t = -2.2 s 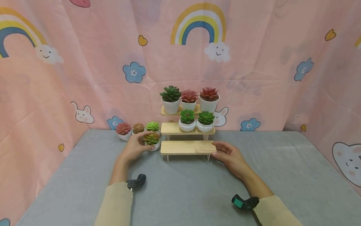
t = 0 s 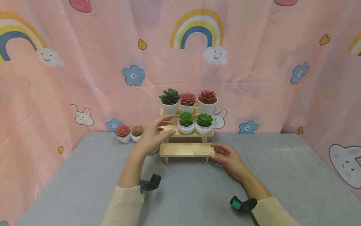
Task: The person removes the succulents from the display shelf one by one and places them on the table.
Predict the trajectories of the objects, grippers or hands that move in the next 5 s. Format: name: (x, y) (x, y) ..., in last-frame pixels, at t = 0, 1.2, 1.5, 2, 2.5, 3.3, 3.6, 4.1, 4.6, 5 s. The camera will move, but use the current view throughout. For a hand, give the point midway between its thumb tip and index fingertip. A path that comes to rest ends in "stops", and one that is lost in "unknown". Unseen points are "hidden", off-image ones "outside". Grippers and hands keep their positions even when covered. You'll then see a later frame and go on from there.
left hand: (180, 123) (195, 123) stops

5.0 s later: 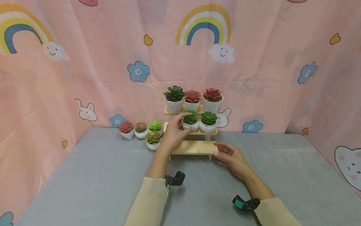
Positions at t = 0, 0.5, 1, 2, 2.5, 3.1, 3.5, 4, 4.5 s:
green succulent in round ribbed white pot: (191, 121) (190, 122) (190, 121) (151, 124) (138, 131) (135, 135) (136, 138) (139, 142) (138, 142)
left hand: (199, 121) (199, 121) (199, 122) (160, 125) (147, 132) (145, 135) (145, 138) (148, 142) (147, 142)

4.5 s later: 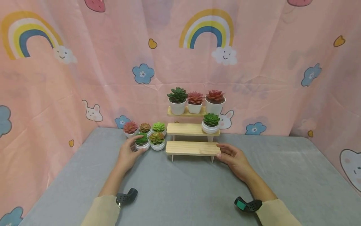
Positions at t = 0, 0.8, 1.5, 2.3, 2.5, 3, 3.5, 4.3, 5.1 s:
left hand: (151, 142) (150, 141) (162, 128) (201, 112) (207, 111) (215, 119) (219, 123) stops

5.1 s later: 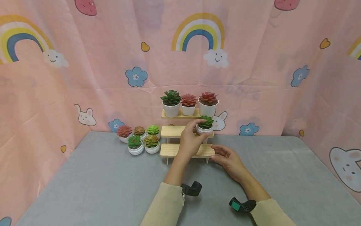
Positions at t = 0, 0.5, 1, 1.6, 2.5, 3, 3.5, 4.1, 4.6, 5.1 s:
leafy green succulent in round ribbed white pot: (205, 125) (200, 127) (183, 129) (144, 136) (117, 137) (117, 142) (121, 145) stops
left hand: (213, 127) (208, 128) (191, 130) (152, 137) (127, 137) (127, 142) (123, 145) (126, 146) stops

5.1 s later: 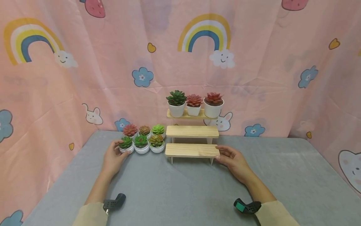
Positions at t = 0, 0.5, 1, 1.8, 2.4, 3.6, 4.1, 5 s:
dark green succulent in tall white pot: (177, 104) (177, 104) (177, 104) (177, 104) (177, 104) (159, 122) (151, 139) (156, 155)
left hand: (132, 145) (134, 132) (156, 116) (178, 98) (184, 101) (166, 121) (156, 139) (162, 154)

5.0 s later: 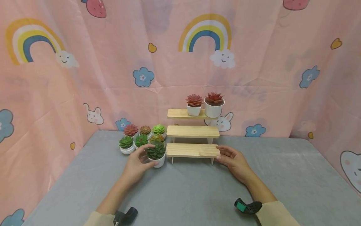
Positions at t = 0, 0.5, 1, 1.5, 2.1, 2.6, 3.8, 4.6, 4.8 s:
pink-red succulent in square white pot: (194, 105) (194, 105) (194, 105) (194, 105) (194, 105) (194, 105) (195, 106) (186, 109) (179, 112)
left hand: (162, 154) (162, 155) (163, 154) (161, 146) (179, 120) (193, 100) (204, 104) (194, 108) (187, 111)

